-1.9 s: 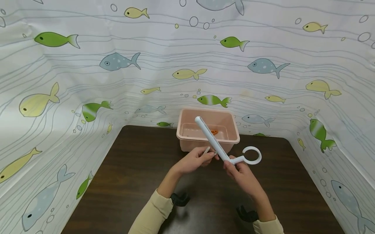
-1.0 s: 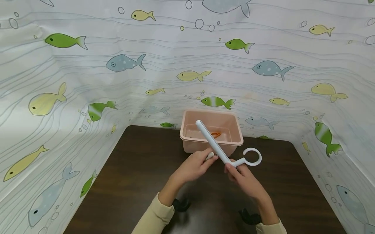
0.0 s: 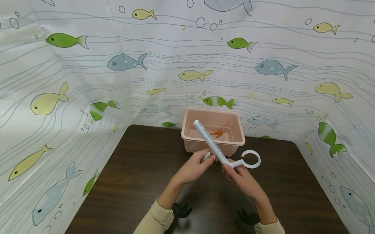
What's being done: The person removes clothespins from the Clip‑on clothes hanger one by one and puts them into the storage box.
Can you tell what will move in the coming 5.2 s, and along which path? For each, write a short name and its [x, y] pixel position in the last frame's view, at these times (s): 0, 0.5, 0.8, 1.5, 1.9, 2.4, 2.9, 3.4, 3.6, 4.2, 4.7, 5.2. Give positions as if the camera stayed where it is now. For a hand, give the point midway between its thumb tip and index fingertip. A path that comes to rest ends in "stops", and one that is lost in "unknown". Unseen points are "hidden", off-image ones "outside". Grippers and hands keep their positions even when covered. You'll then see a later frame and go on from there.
white plastic clothes hanger: [227, 164] [226, 164] [224, 163] [224, 161] [229, 161] [235, 162] [236, 162] stops
gray-white clothespin: [206, 157] [210, 156] [211, 156] [208, 153] [204, 148] [202, 138] [211, 126] [216, 123] [216, 121] hidden hidden hidden
left hand: [214, 160] [211, 158] [210, 155] [208, 153] [203, 149] [201, 137] [210, 130] [215, 126] [214, 123] [213, 124] [218, 118] [225, 128]
right hand: [221, 170] [219, 169] [218, 170] [219, 167] [223, 167] [229, 167] [231, 168] stops

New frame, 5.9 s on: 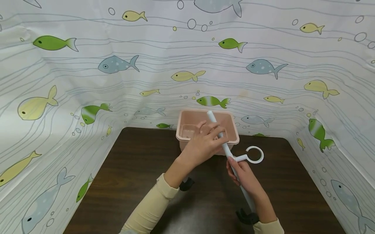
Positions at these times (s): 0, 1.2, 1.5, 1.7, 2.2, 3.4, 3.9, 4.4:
white plastic clothes hanger: [231, 159] [220, 161] [217, 163] [215, 164] [205, 166] [203, 171] stops
left hand: [223, 143] [198, 155] [196, 158] [194, 160] [185, 165] [172, 172] [168, 173] [165, 174]
right hand: [226, 164] [224, 169] [223, 170] [223, 172] [222, 173] [223, 176] [226, 176] [232, 177]

